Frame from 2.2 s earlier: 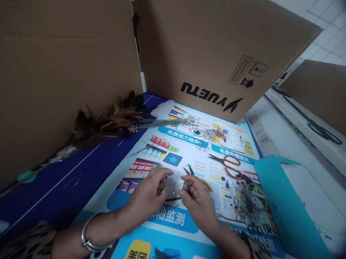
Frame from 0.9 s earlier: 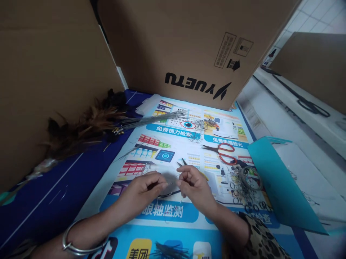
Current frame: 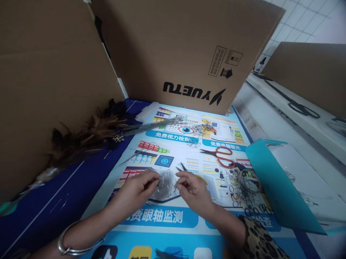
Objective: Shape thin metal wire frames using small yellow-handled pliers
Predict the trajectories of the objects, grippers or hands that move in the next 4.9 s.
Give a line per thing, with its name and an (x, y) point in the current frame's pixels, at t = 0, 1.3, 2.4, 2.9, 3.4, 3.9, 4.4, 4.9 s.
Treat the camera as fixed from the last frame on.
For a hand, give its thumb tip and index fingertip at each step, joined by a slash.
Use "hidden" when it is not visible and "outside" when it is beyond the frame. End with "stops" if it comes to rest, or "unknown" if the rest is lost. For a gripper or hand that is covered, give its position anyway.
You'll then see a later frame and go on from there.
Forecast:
left hand: (159, 180)/(160, 182) (154, 185)/(162, 184) (157, 181)/(162, 181) (156, 183)/(161, 182) (157, 186)/(161, 181) (163, 199)/(168, 168) (162, 200)/(168, 174) (159, 202)/(168, 179)
right hand: (179, 186)/(177, 175) (177, 196)/(170, 179) (175, 199)/(173, 175) (176, 199)/(172, 176) (179, 196)/(173, 176) (181, 191)/(176, 172) (180, 195)/(174, 175) (181, 197)/(174, 180)

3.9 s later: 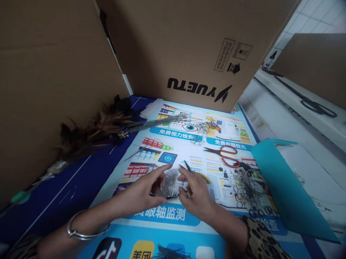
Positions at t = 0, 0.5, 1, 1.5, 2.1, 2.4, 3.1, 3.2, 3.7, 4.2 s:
left hand: (166, 196)/(172, 165) (165, 197)/(172, 171) (162, 199)/(171, 176) (160, 198)/(170, 177) (159, 198)/(169, 179) (160, 197)/(170, 177) (162, 180)/(163, 179) (162, 179)/(162, 180) (163, 181)/(171, 177) (166, 185)/(169, 182)
right hand: (184, 189)/(180, 170) (183, 192)/(177, 173) (184, 195)/(178, 178) (185, 195)/(176, 179) (185, 195)/(176, 181) (184, 194)/(176, 179) (182, 191)/(177, 175) (182, 192)/(177, 174) (183, 189)/(176, 176) (176, 191)/(170, 179)

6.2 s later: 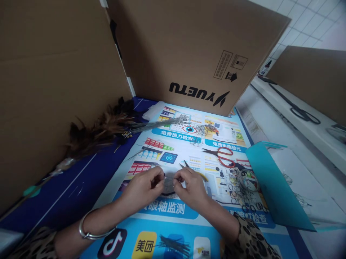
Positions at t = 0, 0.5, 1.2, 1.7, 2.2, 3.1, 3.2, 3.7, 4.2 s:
thin metal wire frame: (169, 182) (170, 183) (171, 181) (171, 181) (169, 182) (171, 178) (171, 178) (172, 175) (153, 159)
left hand: (161, 182)/(161, 183) (159, 181)/(168, 178) (165, 180)/(167, 179) (165, 179)/(168, 180) (163, 183)/(172, 182) (165, 174)/(167, 174) (165, 175)/(168, 174) (163, 172)/(165, 173) (146, 152)/(149, 152)
right hand: (178, 181)/(175, 181) (177, 180)/(175, 180) (176, 179)/(174, 179) (176, 177)/(175, 178) (176, 178)/(173, 179) (179, 177)/(177, 174) (180, 176)/(178, 174) (185, 171)/(183, 169) (177, 178)/(175, 177)

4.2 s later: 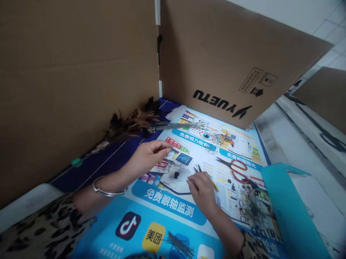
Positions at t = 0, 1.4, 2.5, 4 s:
yellow-handled pliers: (202, 176) (191, 179) (174, 174) (189, 173)
thin metal wire frame: (176, 158) (170, 151) stops
left hand: (171, 151)/(172, 150) (166, 144)/(171, 142) (166, 143)/(171, 143) (164, 143)/(167, 143)
right hand: (191, 181)/(189, 179) (192, 180)/(194, 184) (175, 171)/(178, 181) (190, 167)/(190, 179)

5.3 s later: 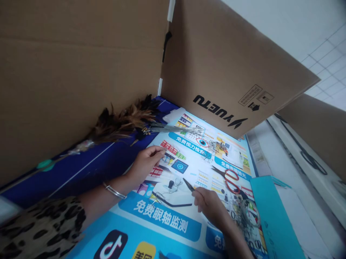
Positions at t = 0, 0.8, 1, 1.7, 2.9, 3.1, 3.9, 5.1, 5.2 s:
yellow-handled pliers: (193, 191) (197, 184) (198, 182) (202, 181) (203, 182) (203, 182) (228, 183) (222, 180) (221, 180)
thin metal wire frame: (167, 160) (175, 167) (178, 168) (188, 170) (186, 175) (185, 176) hidden (182, 171) (182, 171)
left hand: (164, 152)/(166, 152) (171, 160)/(172, 160) (174, 162)/(174, 163) (187, 165)/(185, 167) (186, 169)/(183, 172) (185, 169)/(182, 173) unknown
right hand: (196, 191)/(196, 204) (202, 181)/(193, 185) (204, 181)/(193, 185) (208, 180)/(198, 184) (209, 181)/(198, 184) (209, 181)/(195, 184) (228, 186)/(229, 187) (222, 185)/(222, 180) (221, 184)/(222, 180)

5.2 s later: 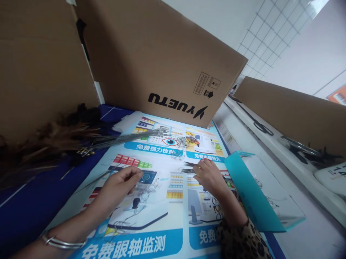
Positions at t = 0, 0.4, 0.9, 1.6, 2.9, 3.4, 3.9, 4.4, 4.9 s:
yellow-handled pliers: (195, 171) (192, 173) (174, 185) (175, 181) (168, 189) (175, 182) (176, 178) (175, 179) (175, 181)
thin metal wire frame: (146, 181) (146, 180) (156, 187) (152, 183) (152, 188) (150, 179) (154, 174) (157, 179) (157, 180)
left hand: (143, 173)/(142, 176) (144, 175)/(144, 174) (149, 189)/(157, 183) (148, 178)/(146, 189) (151, 184)/(146, 196) (146, 173)/(146, 182) (153, 169)/(151, 172) (154, 172)/(155, 176) (155, 175)/(156, 179)
right hand: (195, 175)/(196, 171) (192, 176)/(192, 172) (175, 191)/(174, 183) (175, 190)/(176, 178) (167, 197)/(167, 187) (172, 186)/(172, 181) (174, 182)/(175, 177) (174, 183)/(174, 177) (173, 185)/(174, 179)

